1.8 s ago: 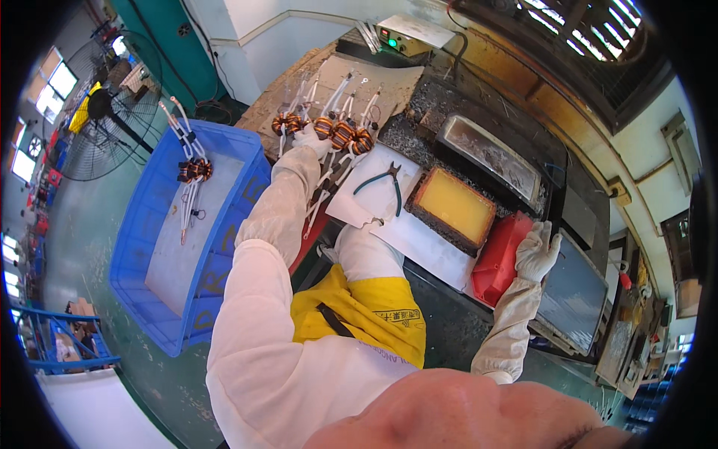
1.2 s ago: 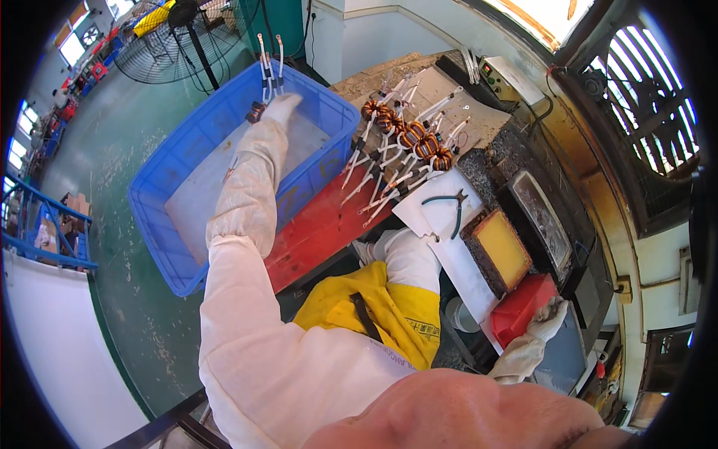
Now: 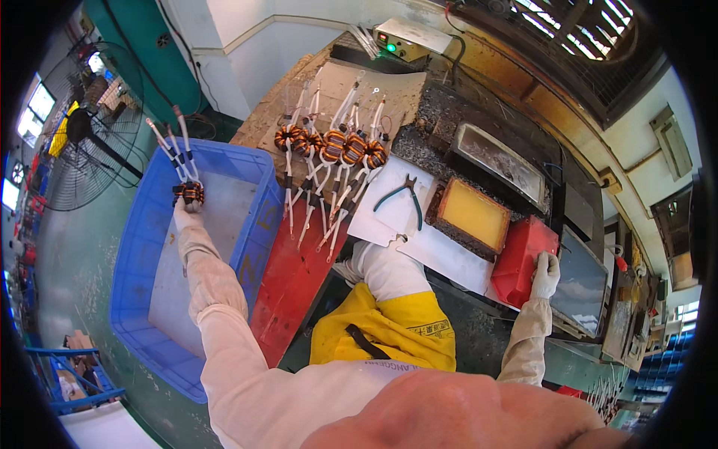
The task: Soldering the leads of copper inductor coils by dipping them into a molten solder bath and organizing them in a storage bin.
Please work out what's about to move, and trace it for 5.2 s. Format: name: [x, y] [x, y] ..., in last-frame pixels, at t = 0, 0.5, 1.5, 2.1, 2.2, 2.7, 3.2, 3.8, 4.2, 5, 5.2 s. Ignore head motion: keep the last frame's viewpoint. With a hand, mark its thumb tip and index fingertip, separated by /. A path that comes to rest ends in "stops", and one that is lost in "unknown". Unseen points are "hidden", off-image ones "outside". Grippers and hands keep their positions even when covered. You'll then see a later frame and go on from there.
copper inductor coil with white leads: [193, 193] [208, 196] [360, 218] [406, 293] [406, 293] [404, 292] [424, 303] [432, 307] stops
left hand: [182, 196]/[186, 191] [203, 195]/[201, 200] [342, 216]/[335, 222] [399, 290]/[390, 290] [399, 290]/[389, 290] [397, 289]/[388, 288] [422, 302]/[412, 297] [355, 252]/[355, 249] [379, 253]/[392, 256] [366, 254]/[368, 255] [363, 259]/[363, 256]
right hand: [545, 254]/[541, 257] [548, 253]/[543, 258] [536, 265]/[527, 260] [485, 332]/[484, 317] [484, 330]/[485, 323] [526, 323]/[512, 331] [495, 351]/[503, 334] [424, 317]/[443, 294] [417, 323]/[435, 300] stops

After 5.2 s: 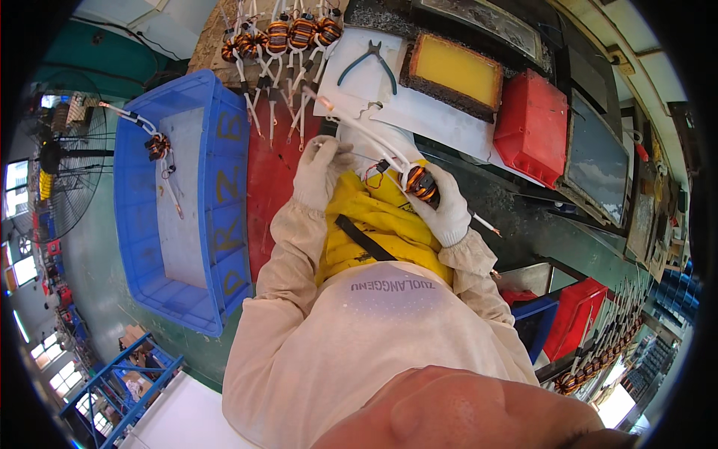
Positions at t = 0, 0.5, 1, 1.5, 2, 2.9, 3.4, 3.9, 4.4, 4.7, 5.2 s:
copper inductor coil with white leads: [422, 184] [415, 188] [425, 180] [421, 181] [546, 145] [541, 96] [564, 94] [552, 85] [548, 79] [546, 76] [543, 71]
left hand: [330, 140]/[331, 138] [309, 123]/[334, 138] [329, 148]/[319, 114] [334, 151]/[342, 132] [353, 158]/[356, 145] [408, 184]/[418, 178] [406, 183]/[416, 178] [419, 182]/[425, 178] [458, 167]/[468, 171] stops
right hand: [413, 197]/[429, 166] [409, 200]/[417, 171] [414, 192]/[428, 166] [412, 194]/[425, 166] [539, 159]/[551, 126] [540, 102]/[536, 77] [562, 103]/[568, 70] [552, 95]/[559, 66] [547, 88]/[551, 59] [547, 85]/[549, 56] [543, 77]/[547, 58]

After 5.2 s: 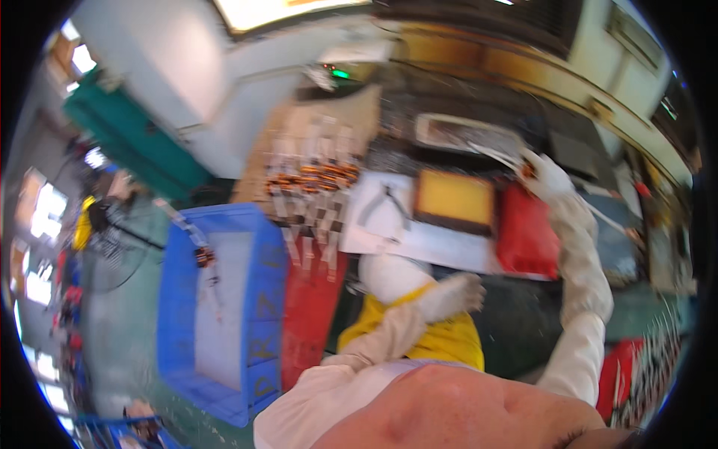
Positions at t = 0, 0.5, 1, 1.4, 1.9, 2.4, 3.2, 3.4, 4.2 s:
copper inductor coil with white leads: [527, 171] [519, 169] [507, 165] [537, 175] [533, 175] [530, 174] [529, 172] [528, 172] [535, 184]
right hand: [528, 176]/[529, 157] [523, 174]/[521, 157] [511, 171]/[511, 153] [534, 180]/[535, 157] [532, 183]/[532, 157] [532, 183]/[528, 154] [532, 183]/[527, 153] [531, 183]/[526, 153] [533, 196]/[533, 166]

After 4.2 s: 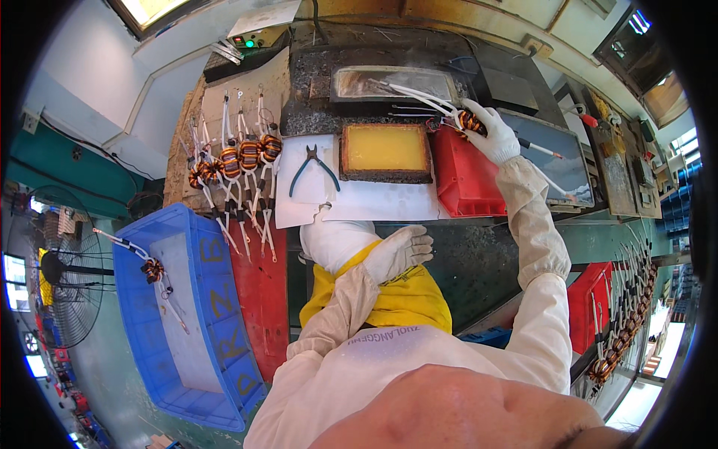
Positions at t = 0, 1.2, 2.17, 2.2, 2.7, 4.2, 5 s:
copper inductor coil with white leads: [471, 122] [467, 115] [468, 115] [468, 115] [483, 135] [505, 107] [495, 130]
right hand: [471, 134]/[466, 104] [467, 125]/[474, 96] [466, 125]/[475, 96] [466, 125]/[475, 96] [474, 141]/[498, 121] [515, 105]/[516, 99] [500, 127]/[482, 117]

